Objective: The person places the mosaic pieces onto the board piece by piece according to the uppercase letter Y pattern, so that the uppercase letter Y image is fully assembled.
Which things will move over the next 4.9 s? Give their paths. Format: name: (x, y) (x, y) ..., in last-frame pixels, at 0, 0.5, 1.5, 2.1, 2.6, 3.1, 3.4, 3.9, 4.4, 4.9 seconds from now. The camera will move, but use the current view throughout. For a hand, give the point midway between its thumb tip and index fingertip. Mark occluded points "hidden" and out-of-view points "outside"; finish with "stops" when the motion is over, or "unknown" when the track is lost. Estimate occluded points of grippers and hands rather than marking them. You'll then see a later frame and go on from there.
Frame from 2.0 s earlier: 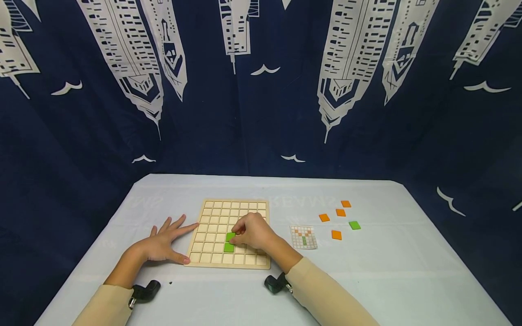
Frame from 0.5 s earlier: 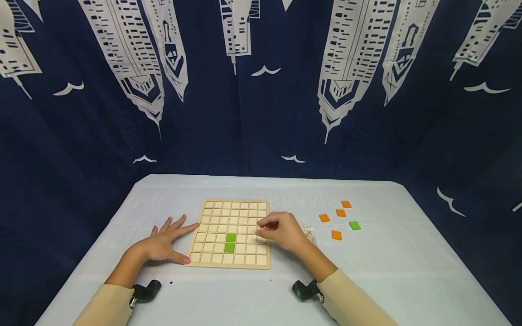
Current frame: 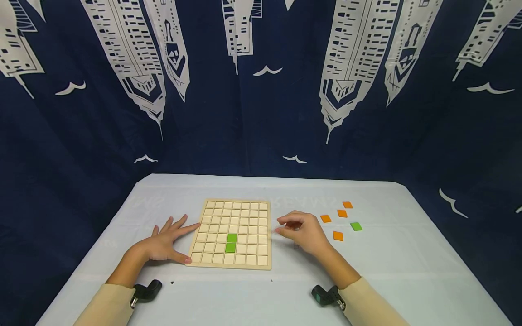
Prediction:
right hand: (282, 226) (304, 225) (349, 219) (363, 219) (362, 223) (362, 226) stops

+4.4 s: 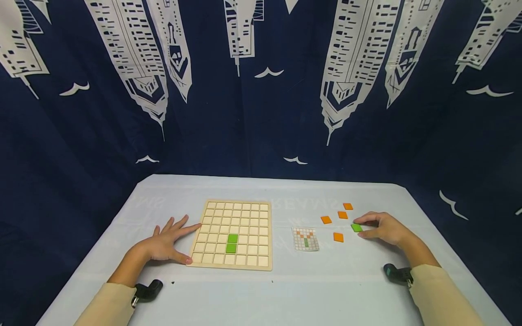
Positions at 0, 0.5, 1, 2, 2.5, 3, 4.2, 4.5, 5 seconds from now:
green square mosaic tile: (356, 227) (356, 228) (357, 228) (352, 229) (342, 232) (328, 235) (295, 239) (286, 239) (274, 236)
right hand: (360, 231) (361, 231) (362, 233) (356, 232) (347, 235) (335, 238) (301, 244) (293, 243) (281, 240)

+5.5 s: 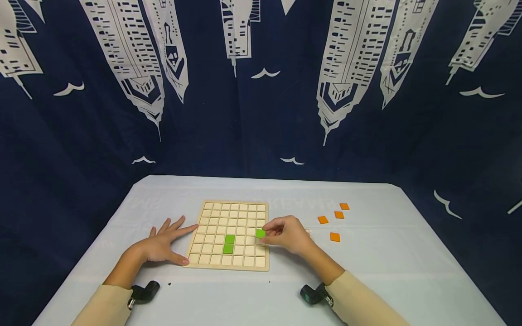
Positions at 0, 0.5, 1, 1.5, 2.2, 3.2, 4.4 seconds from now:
green square mosaic tile: (260, 234) (250, 233) (240, 231) (234, 228) stops
right hand: (268, 237) (256, 237) (247, 234) (240, 230) (238, 230) (236, 231) (248, 225)

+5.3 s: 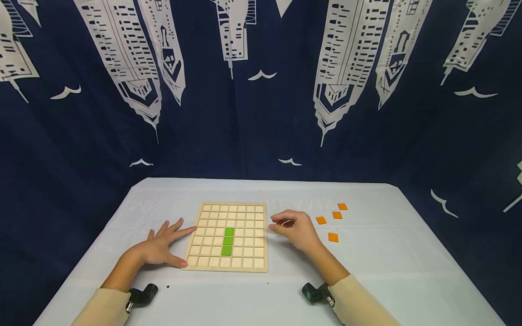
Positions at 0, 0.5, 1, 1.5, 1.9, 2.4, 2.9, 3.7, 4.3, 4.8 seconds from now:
right hand: (275, 223) (298, 223) (319, 228) (330, 231) (336, 234) (338, 237) stops

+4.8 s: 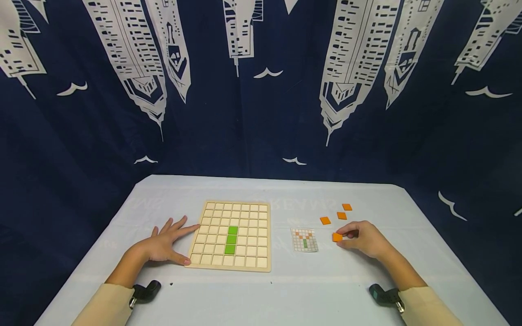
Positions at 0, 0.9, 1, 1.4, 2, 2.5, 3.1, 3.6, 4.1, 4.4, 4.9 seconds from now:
orange square mosaic tile: (337, 237) (332, 233) (331, 233) (327, 233) (317, 232) (305, 233) (294, 232) (286, 229) (275, 226) (266, 221) (253, 218)
right hand: (342, 240) (336, 236) (335, 235) (332, 235) (323, 235) (312, 236) (301, 234) (292, 232) (281, 227) (272, 224) (258, 220)

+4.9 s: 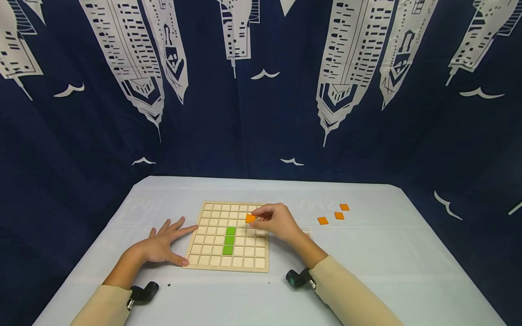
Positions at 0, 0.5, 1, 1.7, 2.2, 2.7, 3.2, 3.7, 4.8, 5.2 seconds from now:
orange square mosaic tile: (250, 218) (239, 216) (234, 214) (225, 212) (221, 211) (217, 211) stops
right hand: (256, 220) (246, 218) (240, 215) (230, 213) (226, 211) stops

